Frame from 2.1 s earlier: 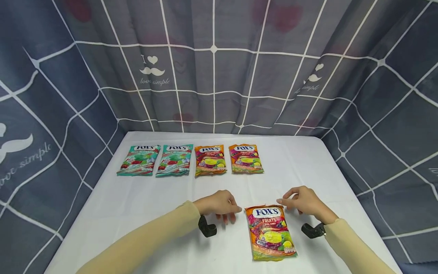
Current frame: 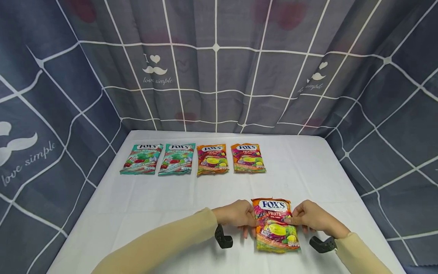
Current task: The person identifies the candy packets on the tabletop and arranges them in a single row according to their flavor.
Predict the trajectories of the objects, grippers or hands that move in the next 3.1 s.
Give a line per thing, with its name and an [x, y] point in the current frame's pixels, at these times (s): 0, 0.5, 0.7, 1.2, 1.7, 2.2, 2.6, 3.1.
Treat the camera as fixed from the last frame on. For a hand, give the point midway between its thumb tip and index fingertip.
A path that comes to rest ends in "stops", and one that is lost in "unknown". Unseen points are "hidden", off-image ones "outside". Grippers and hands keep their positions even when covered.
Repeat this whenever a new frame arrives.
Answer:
orange Fox's Fruits candy packet: [275, 225] [281, 204] [280, 195] [284, 174] [287, 165] [286, 161] stops
left hand: [257, 228] [263, 209] [263, 199] [269, 178] [273, 168] [271, 161] stops
right hand: [290, 226] [295, 206] [295, 196] [297, 175] [299, 165] [297, 161] stops

